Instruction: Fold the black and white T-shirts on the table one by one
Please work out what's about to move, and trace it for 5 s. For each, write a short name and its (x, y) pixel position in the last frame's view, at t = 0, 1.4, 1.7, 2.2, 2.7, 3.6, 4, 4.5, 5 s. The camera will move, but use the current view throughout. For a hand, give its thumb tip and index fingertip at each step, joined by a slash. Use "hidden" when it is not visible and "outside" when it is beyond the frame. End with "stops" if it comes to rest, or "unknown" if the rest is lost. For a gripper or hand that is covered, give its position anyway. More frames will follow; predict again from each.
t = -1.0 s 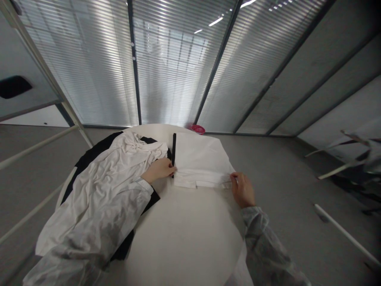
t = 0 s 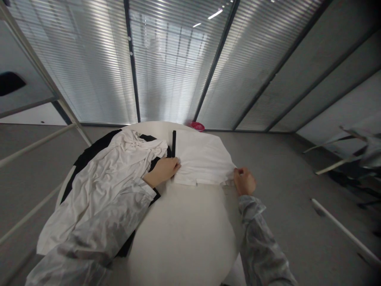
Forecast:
loose white T-shirt: (107, 177) (107, 177) (107, 177) (107, 177) (107, 177) (107, 177) (107, 177) (107, 177) (99, 175)
left hand: (180, 165)/(175, 167) (179, 169)/(179, 167) (184, 177)/(192, 163) (185, 179)/(190, 163) (189, 181)/(190, 162) (187, 183)/(185, 167) (157, 174)/(156, 161) (149, 168)/(147, 160) (148, 167)/(151, 167)

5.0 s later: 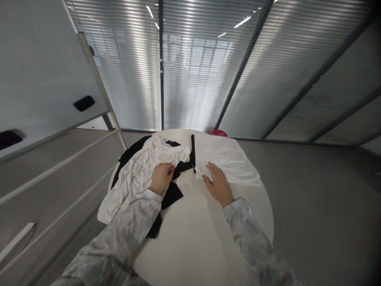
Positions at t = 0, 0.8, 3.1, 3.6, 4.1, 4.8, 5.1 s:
loose white T-shirt: (141, 170) (143, 170) (146, 185) (148, 181) (164, 178) (169, 181) (172, 185)
left hand: (173, 169)/(176, 169) (185, 180)/(186, 179) (151, 163)/(148, 168) (155, 153)/(151, 157) (191, 181)/(185, 182) (175, 166)/(186, 157) (184, 172)/(178, 168)
right hand: (205, 176)/(205, 165) (182, 152)/(186, 154) (178, 159)/(172, 158) (192, 147)/(191, 150) (195, 145)/(195, 146) (208, 180)/(204, 178) (227, 165)/(228, 162)

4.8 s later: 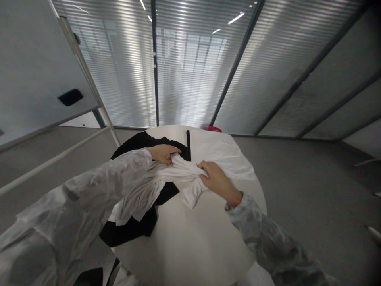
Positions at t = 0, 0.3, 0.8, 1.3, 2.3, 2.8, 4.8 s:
loose white T-shirt: (164, 176) (167, 180) (167, 182) (169, 179) (165, 186) (167, 184) (181, 185)
left hand: (170, 162)/(182, 152) (179, 167)/(173, 164) (174, 159)/(166, 155) (168, 151)/(166, 141) (165, 185)/(165, 175) (175, 172)/(170, 170) unknown
right hand: (204, 175)/(199, 172) (223, 158)/(223, 155) (217, 176)/(221, 170) (209, 168)/(208, 164) (186, 194)/(185, 183) (205, 172)/(205, 166) (220, 147)/(225, 145)

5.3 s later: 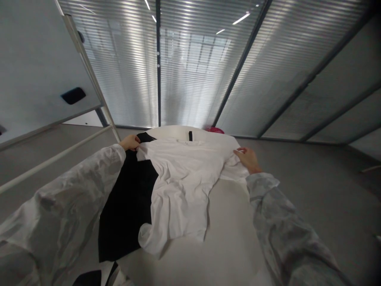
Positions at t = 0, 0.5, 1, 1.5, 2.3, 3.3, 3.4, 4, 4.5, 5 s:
loose white T-shirt: (183, 184) (182, 184) (182, 185) (183, 185) (183, 185) (187, 200) (187, 200) (186, 197) (189, 186) (189, 188)
left hand: (146, 148)/(143, 145) (145, 145)/(139, 145) (156, 183)/(150, 183) (154, 183)/(149, 184) (149, 194)/(144, 184) (144, 209)/(137, 213) (140, 207)/(134, 210) (153, 146)/(147, 146) (148, 122)/(146, 124) (160, 145)/(158, 141)
right hand: (234, 151)/(237, 151) (241, 153)/(245, 153) (213, 193)/(215, 192) (219, 191)/(219, 192) (221, 213)/(225, 209) (231, 213)/(237, 217) (236, 209)/(243, 213) (214, 147)/(220, 144) (221, 129)/(222, 127) (217, 150)/(222, 143)

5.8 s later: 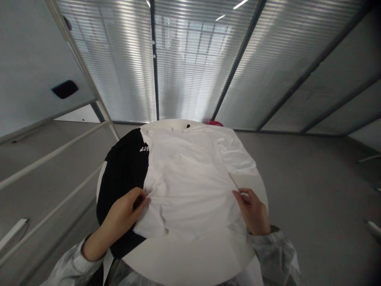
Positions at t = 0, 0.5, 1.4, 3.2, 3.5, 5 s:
loose white T-shirt: (188, 183) (186, 181) (188, 185) (177, 186) (178, 187) (183, 187)
left hand: (149, 200)/(145, 203) (147, 220)/(142, 206) (140, 248)/(132, 248) (142, 133)/(138, 133) (148, 128)/(139, 119) (153, 189)/(153, 183)
right hand: (234, 192)/(238, 194) (236, 226)/(237, 213) (259, 237)/(257, 237) (188, 149)/(187, 146) (188, 149)/(187, 146) (182, 128)/(182, 125)

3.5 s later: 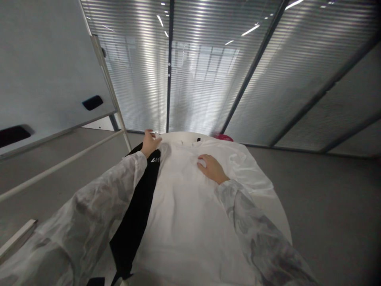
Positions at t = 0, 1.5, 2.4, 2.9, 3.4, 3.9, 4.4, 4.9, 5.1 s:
loose white T-shirt: (188, 203) (193, 204) (199, 206) (198, 206) (197, 202) (195, 201) stops
left hand: (161, 140)/(153, 131) (163, 203)/(164, 196) (174, 264)/(183, 240) outside/(197, 281) (193, 255)/(198, 232) (174, 143)/(170, 142) (174, 139)/(173, 141) (179, 144)/(176, 145) (175, 141)/(173, 142)
right hand: (199, 163)/(198, 160) (193, 141)/(193, 138) (191, 141)/(196, 135) (193, 143)/(194, 136) (197, 148)/(197, 141) (190, 151)/(194, 147) (197, 149)/(196, 145) (190, 154)/(193, 148) (187, 161)/(188, 151)

